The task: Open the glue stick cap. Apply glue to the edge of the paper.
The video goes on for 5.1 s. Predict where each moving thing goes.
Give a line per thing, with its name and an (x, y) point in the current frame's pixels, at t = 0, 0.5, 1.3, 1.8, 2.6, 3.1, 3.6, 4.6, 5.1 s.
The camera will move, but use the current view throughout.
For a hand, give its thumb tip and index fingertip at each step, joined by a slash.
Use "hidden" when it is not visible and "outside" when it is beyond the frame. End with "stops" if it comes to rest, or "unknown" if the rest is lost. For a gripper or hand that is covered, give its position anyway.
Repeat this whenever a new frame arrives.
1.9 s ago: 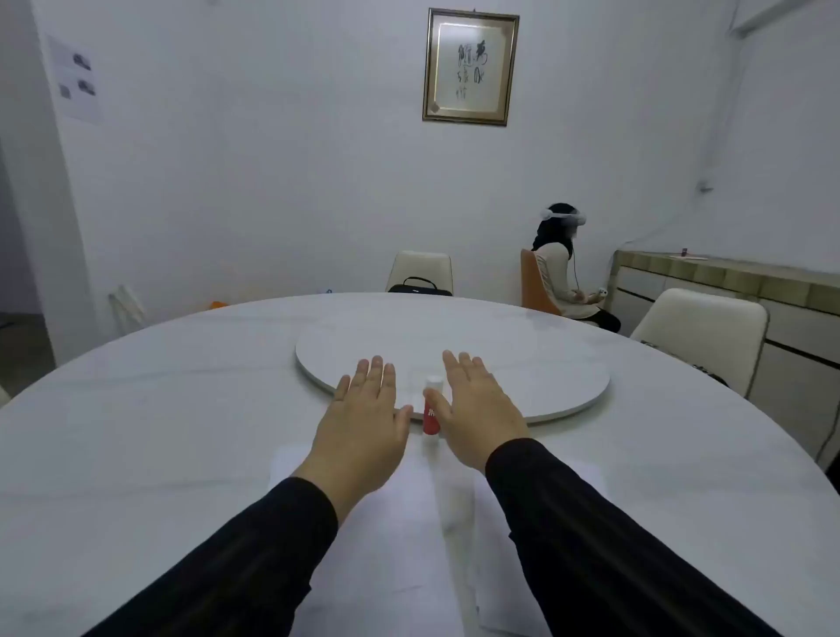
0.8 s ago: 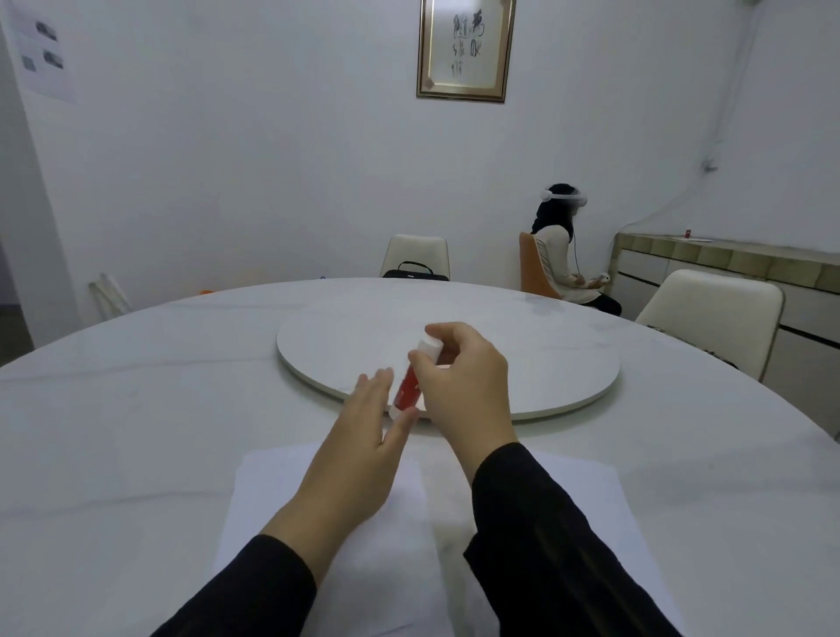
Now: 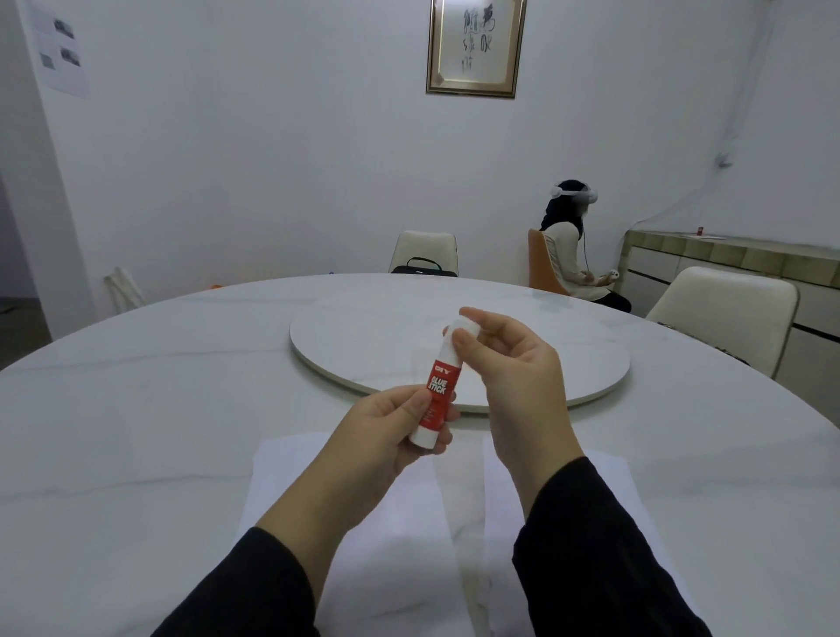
red and white glue stick: (440, 390) (401, 383) (400, 372) (401, 373) (415, 375) (411, 374) (414, 374) (505, 403) (506, 402)
white glue stick cap: (462, 331) (462, 418) hidden hidden hidden hidden hidden (451, 435) (451, 435)
white paper sheet: (381, 532) (381, 532) (381, 532) (381, 532) (381, 532) (381, 532) (381, 532) (345, 522) (336, 513)
left hand: (427, 392)/(459, 398) (398, 382)/(415, 377) (401, 378)/(406, 364) (401, 373)/(415, 364) (410, 374)/(428, 365) (408, 373)/(427, 368) (419, 377)/(429, 366) (373, 465)/(344, 411) (350, 451)/(318, 423)
right hand: (455, 330)/(463, 310) (464, 412)/(461, 397) (396, 406)/(408, 414) (406, 405)/(402, 416) (450, 387)/(398, 441) (443, 389)/(393, 435) (457, 381)/(407, 400) (530, 382)/(505, 392) (529, 381)/(504, 393)

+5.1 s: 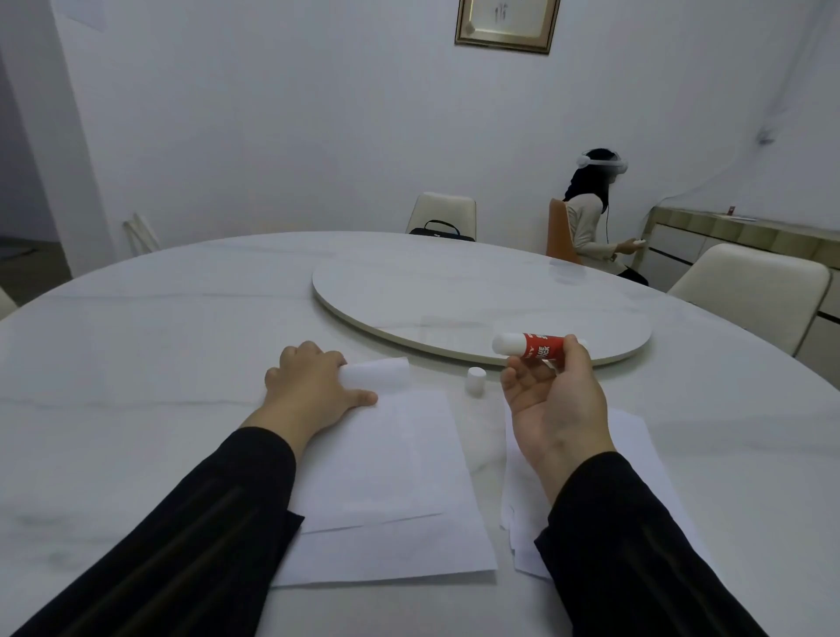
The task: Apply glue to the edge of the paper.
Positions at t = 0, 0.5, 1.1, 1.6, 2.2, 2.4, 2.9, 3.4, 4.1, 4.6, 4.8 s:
red and white glue stick: (539, 347) (542, 343) (497, 349) (436, 381) (455, 473) (492, 545) (630, 408) (558, 362) (410, 378) (503, 401) (500, 389)
white paper sheet: (361, 447) (361, 448) (373, 494) (370, 507) (371, 497) (367, 495) (334, 493) (347, 468) (338, 471) (351, 466) (330, 455)
white paper sheet: (400, 546) (400, 546) (400, 546) (400, 546) (412, 529) (415, 524) (422, 513) (375, 553) (372, 550) (372, 550) (361, 538)
left hand: (375, 391)/(343, 365) (374, 381)/(349, 348) (396, 394)/(395, 351) (409, 455)/(409, 399) (408, 448)/(410, 399) (407, 452)/(411, 402) (402, 473)/(405, 404) (393, 432)/(400, 397) (398, 459)/(391, 398) (390, 462)/(392, 401) (369, 461)/(391, 404)
right hand: (560, 331)/(534, 341) (566, 329)/(538, 337) (514, 324)/(498, 336) (442, 381)/(428, 379) (464, 459)/(448, 466) (496, 516)/(481, 523) (680, 406)/(624, 386) (581, 341)/(562, 343) (420, 373)/(409, 368) (518, 380)/(501, 383) (526, 378)/(482, 376)

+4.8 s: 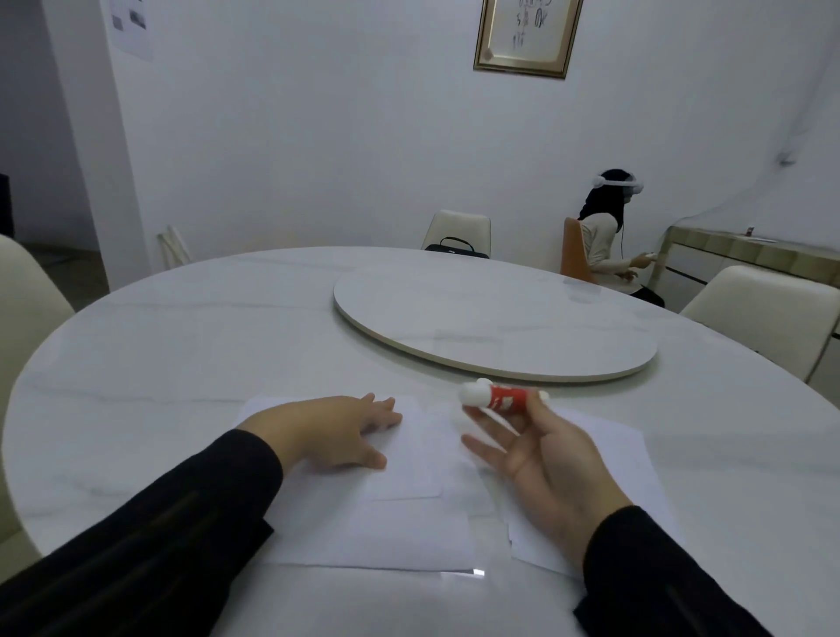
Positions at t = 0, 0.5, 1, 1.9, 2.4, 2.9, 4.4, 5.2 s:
red and white glue stick: (504, 397) (480, 415) (487, 412) (384, 379) (415, 464) (483, 411) (422, 413) (499, 316)
white paper sheet: (348, 453) (341, 478) (346, 483) (335, 487) (336, 486) (351, 485) (342, 459) (353, 457)
white paper sheet: (374, 528) (436, 512) (437, 512) (437, 512) (437, 512) (405, 531) (389, 543) (421, 519)
left hand: (383, 458)/(404, 409) (361, 493)/(412, 445) (379, 482)/(410, 433) (377, 451)/(377, 405) (375, 450)/(374, 406) (393, 435)/(397, 408) (402, 453)/(400, 407) (387, 421)/(377, 418)
right hand: (528, 388)/(487, 385) (500, 398)/(466, 409) (507, 397)/(478, 406) (410, 387)/(388, 377) (424, 442)/(416, 439) (501, 404)/(467, 408) (440, 405)/(422, 397) (480, 334)/(485, 321)

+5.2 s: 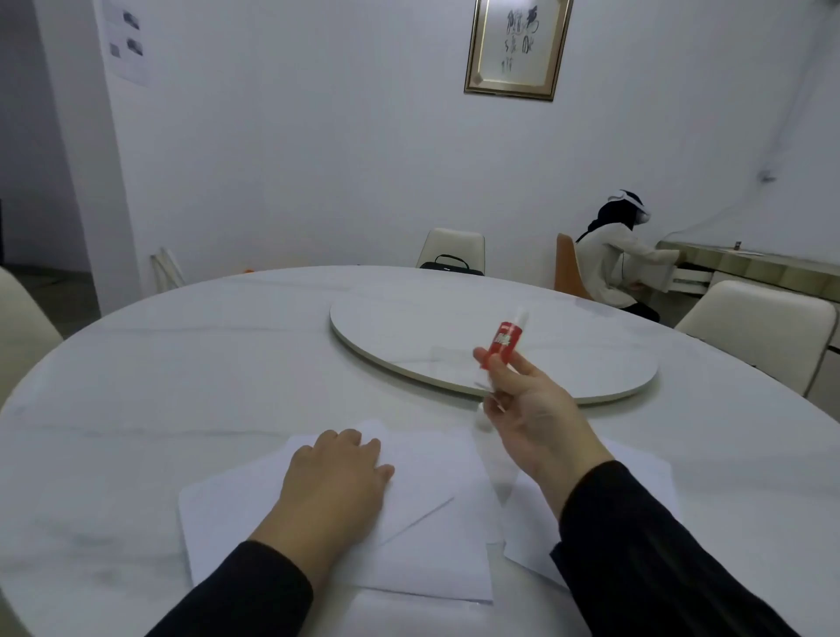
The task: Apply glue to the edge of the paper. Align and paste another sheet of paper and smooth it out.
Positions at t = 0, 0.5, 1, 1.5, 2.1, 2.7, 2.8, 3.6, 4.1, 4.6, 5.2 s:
red and white glue stick: (504, 344) (445, 379) stops
white paper sheet: (354, 493) (359, 490) (396, 524) (396, 524) (396, 524) (396, 524) (396, 524) hidden hidden hidden hidden
white paper sheet: (604, 512) (604, 512) (646, 534) (672, 539) (458, 423) (380, 488) (380, 491) (371, 514) (372, 515) (371, 528) (380, 522)
white paper sheet: (427, 558) (454, 628) stops
left hand: (388, 452)/(378, 448) (388, 459)/(387, 437) (427, 483)/(446, 446) (423, 457)/(439, 426) (356, 426)/(374, 433) (268, 493)/(258, 505) (268, 494)/(254, 507) (259, 513)/(248, 522) (259, 520)/(246, 527) (263, 520)/(258, 501) (377, 541)/(375, 451)
right hand: (483, 361)/(487, 346) (430, 401)/(448, 381) (616, 490)/(627, 442) (634, 477)/(665, 468) (517, 379)/(525, 367) (466, 462)/(473, 478) (464, 469)/(473, 482) (456, 483)/(481, 494) (456, 488)/(476, 496) (454, 490)/(478, 484) (392, 566)/(396, 449)

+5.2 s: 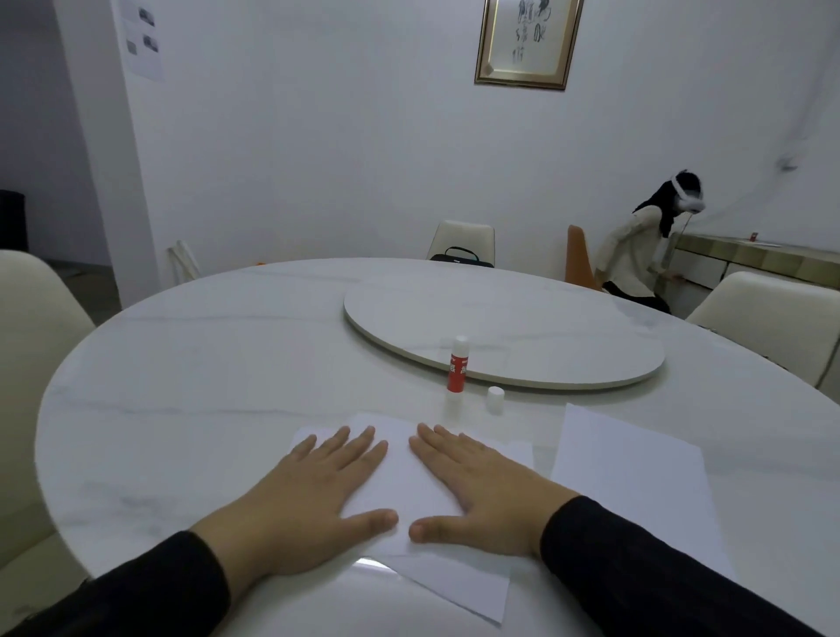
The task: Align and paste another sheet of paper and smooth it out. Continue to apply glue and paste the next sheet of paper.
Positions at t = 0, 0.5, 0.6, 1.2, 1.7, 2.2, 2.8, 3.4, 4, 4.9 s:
white paper sheet: (396, 489) (397, 490) (396, 489) (394, 486) (392, 488) (395, 487) (400, 482) (503, 404) (555, 360) (560, 376)
white paper sheet: (466, 580) (466, 580) (466, 580) (466, 580) (466, 580) (466, 580) (466, 580) (466, 580) (466, 580) (412, 495)
left hand: (393, 508)/(390, 428) (392, 513)/(382, 426) (392, 512)/(377, 424) (394, 487)/(376, 422) (390, 503)/(377, 423) (389, 502)/(375, 423) (388, 500)/(374, 423) (355, 437)/(356, 390) (385, 489)/(391, 431) (382, 476)/(379, 423)
right hand: (407, 529)/(410, 427) (411, 530)/(420, 431) (412, 529)/(420, 431) (400, 490)/(415, 422) (396, 490)/(417, 420) (427, 466)/(452, 407) (438, 443)/(459, 428) (563, 363)/(564, 366) (577, 368)/(575, 378) (439, 363)/(473, 363)

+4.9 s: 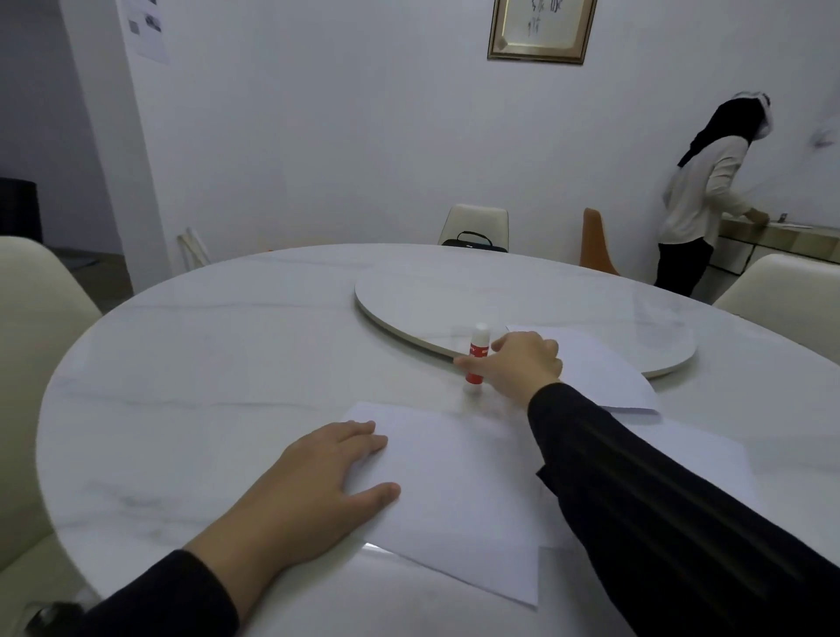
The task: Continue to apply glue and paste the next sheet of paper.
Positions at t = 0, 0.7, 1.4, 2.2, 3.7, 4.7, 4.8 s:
red and white glue stick: (476, 361) (552, 418) (563, 385) (514, 422) (530, 407) (688, 555) (703, 548)
white paper sheet: (433, 499) (421, 482) (434, 497) (423, 490) (424, 530) (406, 509) (406, 516)
left hand: (399, 476)/(395, 418) (388, 470)/(378, 424) (503, 496)/(495, 433) (479, 473)/(482, 425) (497, 497)/(482, 431) (456, 455)/(438, 405) (460, 448)/(446, 395)
right hand: (457, 353)/(493, 353) (542, 391)/(531, 402) (543, 384)/(563, 377) (501, 420)/(506, 409) (519, 388)/(519, 395) (650, 512)/(651, 525) (671, 513)/(671, 513)

